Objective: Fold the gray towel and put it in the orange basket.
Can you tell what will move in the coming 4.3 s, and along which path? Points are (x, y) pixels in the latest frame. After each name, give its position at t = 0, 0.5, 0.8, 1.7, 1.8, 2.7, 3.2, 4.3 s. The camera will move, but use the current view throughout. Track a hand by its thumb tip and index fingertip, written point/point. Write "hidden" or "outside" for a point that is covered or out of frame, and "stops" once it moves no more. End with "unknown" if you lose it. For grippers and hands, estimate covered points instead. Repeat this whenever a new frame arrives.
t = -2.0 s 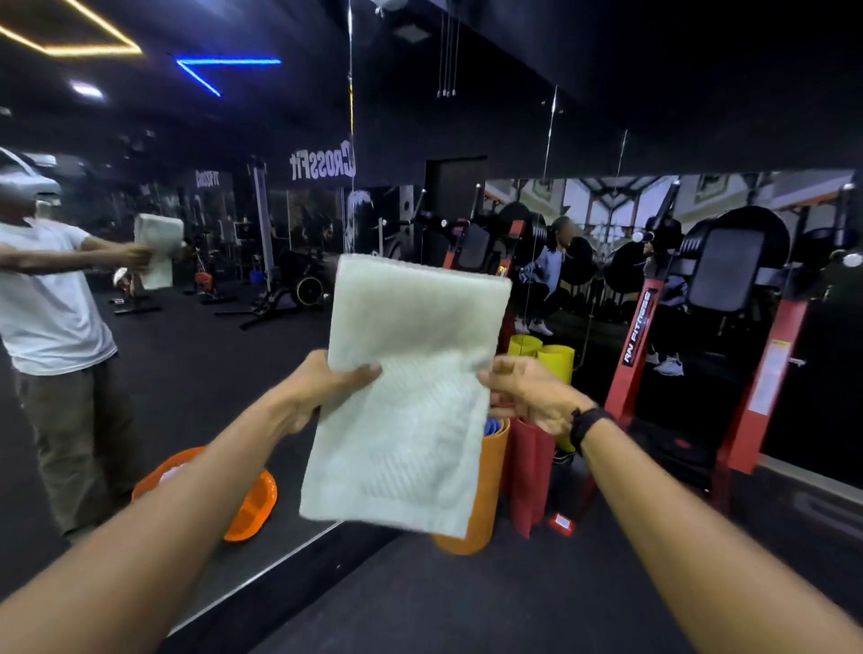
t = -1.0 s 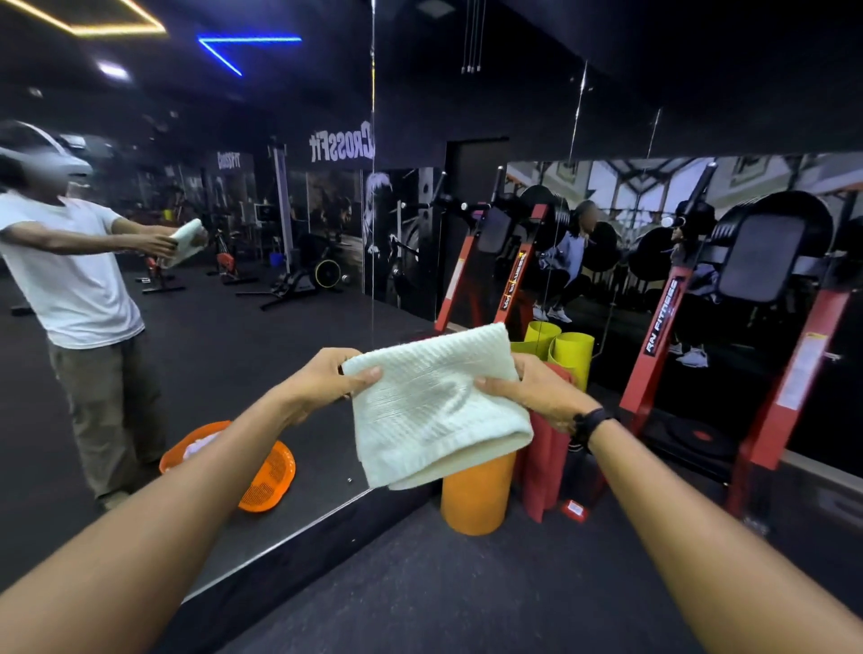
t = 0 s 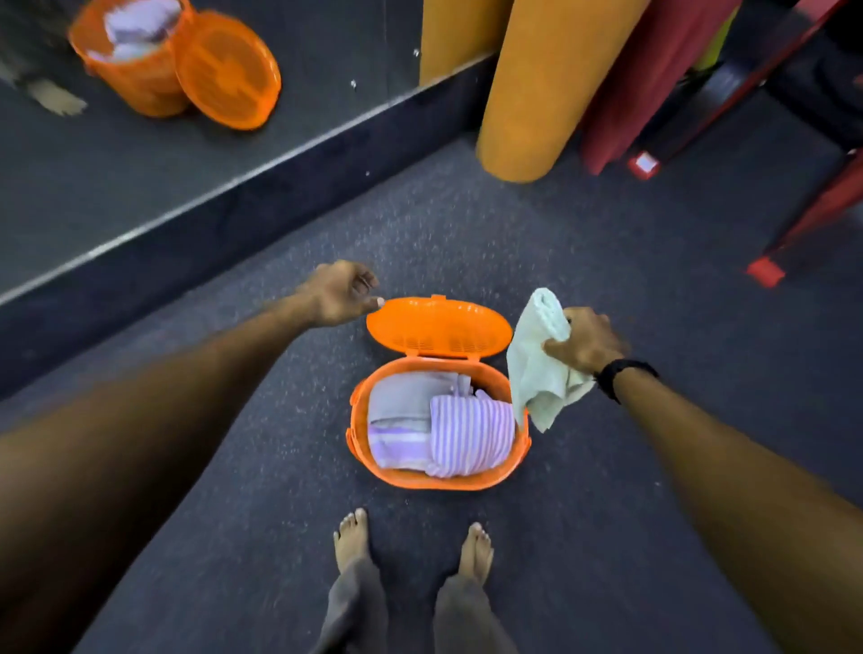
light green towel: (542, 361) (411, 413) stops
left hand: (383, 302)/(375, 290) (373, 363)/(367, 353) (382, 334)/(371, 313) unknown
right hand: (544, 343)/(552, 331) (479, 388)/(486, 377) (484, 363)/(496, 336) unknown

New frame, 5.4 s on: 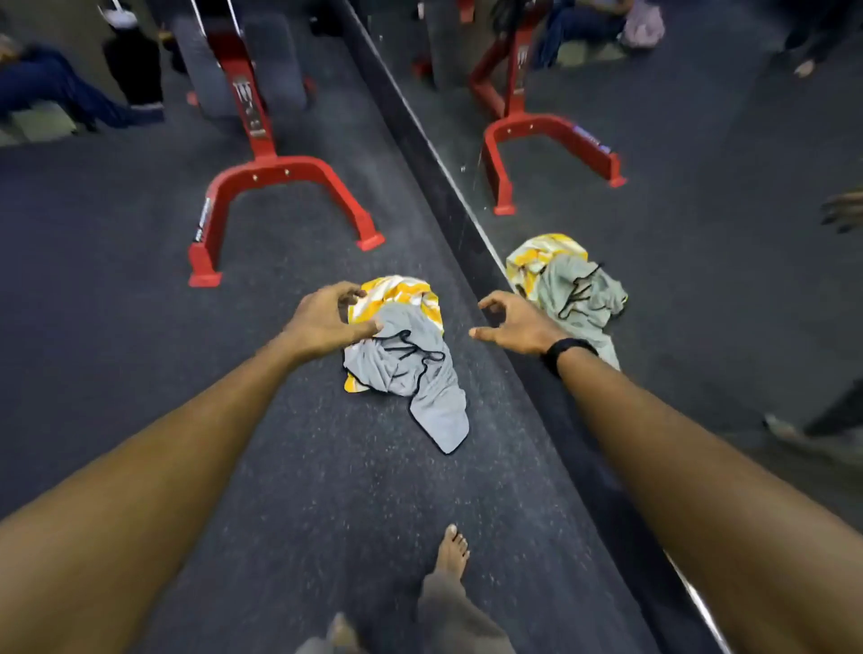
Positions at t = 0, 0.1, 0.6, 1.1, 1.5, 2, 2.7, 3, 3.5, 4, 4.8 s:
gray towel with black trim: (411, 367) (411, 367) (411, 367) (405, 369) (405, 356) (499, 268) hidden hidden hidden hidden hidden
left hand: (382, 332)/(366, 304) (390, 333)/(376, 310) (399, 393)/(394, 384) (401, 411)/(399, 403) (410, 353)/(408, 343) (535, 92)/(533, 71) unknown
right hand: (468, 337)/(481, 311) (463, 345)/(474, 325) (441, 423)/(445, 417) (445, 440)/(446, 435) (454, 361)/(458, 357) (648, 102)/(655, 125) unknown

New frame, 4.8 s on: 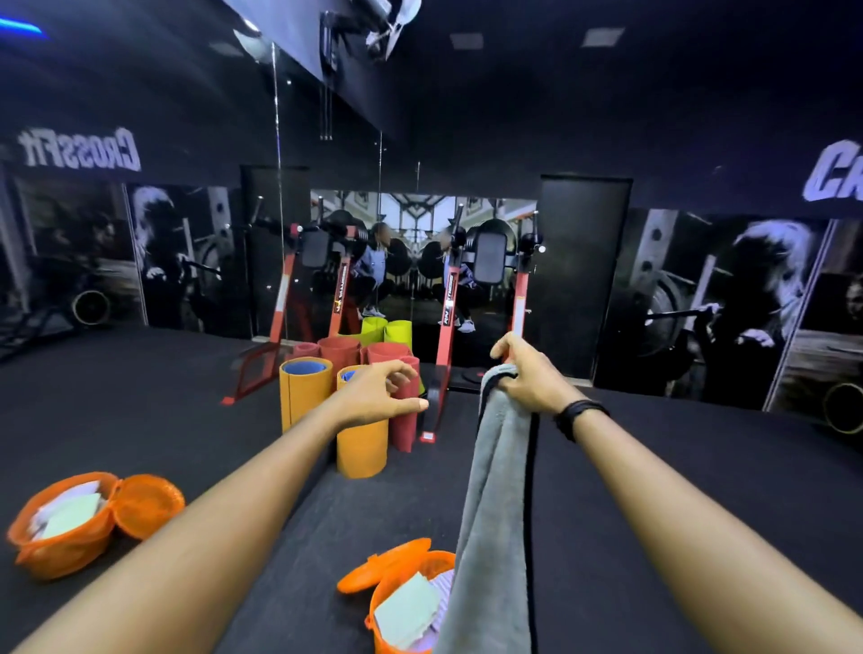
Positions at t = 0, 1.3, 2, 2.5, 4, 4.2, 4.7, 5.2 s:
gray towel with black trim: (491, 526) (444, 379) (439, 369) (418, 364) (411, 364) (421, 357) (442, 378) (438, 367)
left hand: (427, 404)/(419, 378) (438, 299)/(438, 307) (419, 308)/(424, 307) (395, 292)/(397, 295) (349, 298)/(356, 299) (346, 288)/(351, 292) (378, 325)/(373, 330) (399, 336)/(385, 344)
right hand: (505, 380)/(495, 365) (448, 342)/(452, 345) (457, 347)/(463, 346) (433, 352)/(434, 354) (444, 312)/(456, 313) (448, 289)/(454, 285) (470, 317)/(464, 313) (464, 330)/(451, 333)

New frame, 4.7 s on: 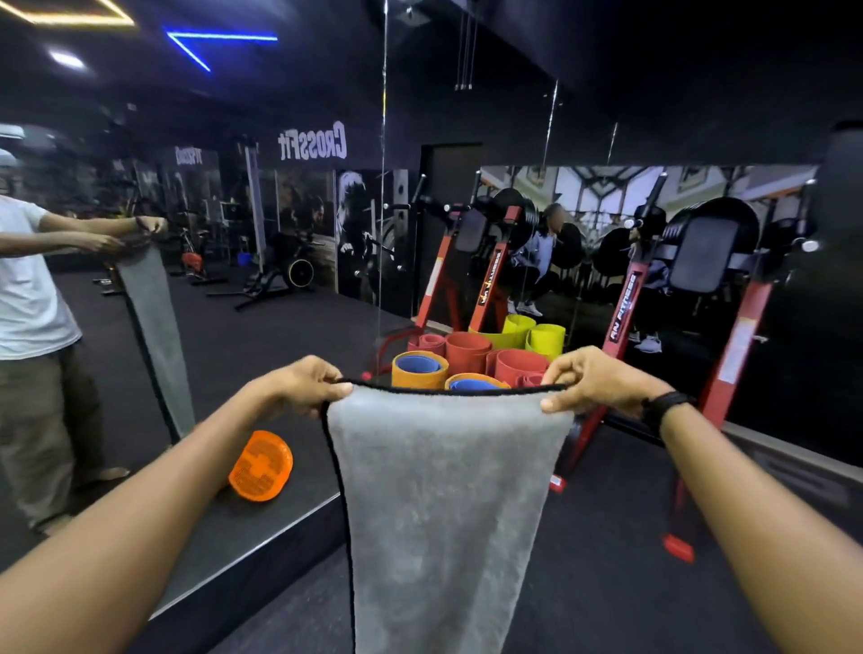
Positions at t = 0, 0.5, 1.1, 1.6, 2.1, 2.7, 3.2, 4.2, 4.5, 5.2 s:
gray towel with black trim: (442, 519) (450, 485) (452, 500) (458, 460) (448, 491) (438, 532) (409, 513) (424, 508) (429, 508) (434, 495)
left hand: (360, 370)/(340, 380) (392, 398)/(354, 411) (406, 478)/(403, 464) (402, 454)/(406, 431) (386, 386)/(387, 389) (393, 415)/(387, 416) (372, 386)/(363, 387) (368, 404)/(368, 386) (365, 394)/(363, 384) (357, 366)/(350, 358)
right hand: (541, 398)/(545, 377) (527, 419)/(518, 408) (516, 461)/(511, 443) (526, 446)/(519, 431) (548, 377)/(535, 377) (525, 435)/(520, 435) (501, 400)/(497, 390) (506, 399)/(499, 387) (519, 390)/(513, 381) (538, 381)/(537, 368)

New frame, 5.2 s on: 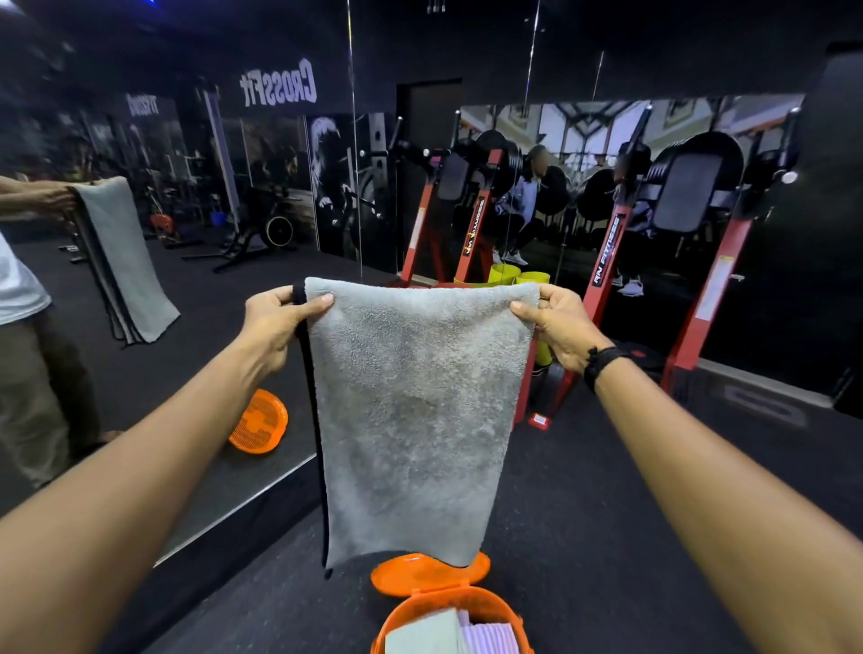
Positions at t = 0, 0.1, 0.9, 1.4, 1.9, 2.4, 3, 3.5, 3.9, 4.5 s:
gray towel with black trim: (415, 418) (419, 418) (436, 361) (417, 421) (423, 388) (422, 371) (433, 382) (446, 349) (424, 340) (404, 321)
left hand: (334, 301)/(326, 293) (336, 305)/(325, 296) (371, 313)/(366, 298) (368, 345)/(353, 355) (361, 347)/(359, 345) (354, 330)/(344, 329) (367, 324)/(350, 327) (417, 276)/(409, 297) (390, 280)/(397, 285) (315, 268)/(321, 287)
right hand: (513, 308)/(512, 297) (516, 306)/(516, 295) (517, 309)/(509, 297) (503, 354)/(499, 356) (497, 347)/(495, 337) (507, 326)/(507, 317) (490, 312)/(514, 308) (428, 299)/(429, 287) (448, 332)/(456, 293) (466, 351)/(461, 344)

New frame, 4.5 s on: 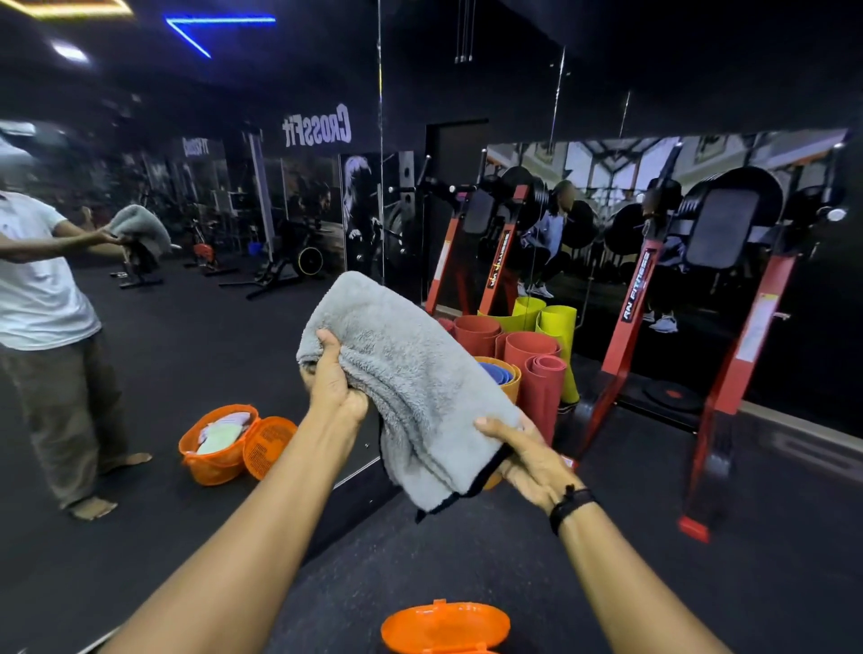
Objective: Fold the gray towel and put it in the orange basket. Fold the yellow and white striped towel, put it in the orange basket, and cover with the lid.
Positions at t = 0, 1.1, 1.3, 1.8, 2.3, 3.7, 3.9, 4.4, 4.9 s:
gray towel with black trim: (409, 388) (540, 535) (536, 569) outside outside (455, 567) hidden hidden hidden
left hand: (328, 315)/(335, 331) (370, 543)/(364, 523) (363, 576)/(357, 563) outside outside (431, 439)/(410, 424) (415, 369)/(395, 351) (378, 341)/(330, 312) outside
right hand: (482, 406)/(477, 395) (522, 492)/(534, 466) (533, 537)/(552, 512) outside/(499, 648) outside (487, 432)/(498, 405) (495, 364)/(506, 341) (488, 328)/(487, 292) (222, 438)/(223, 360)

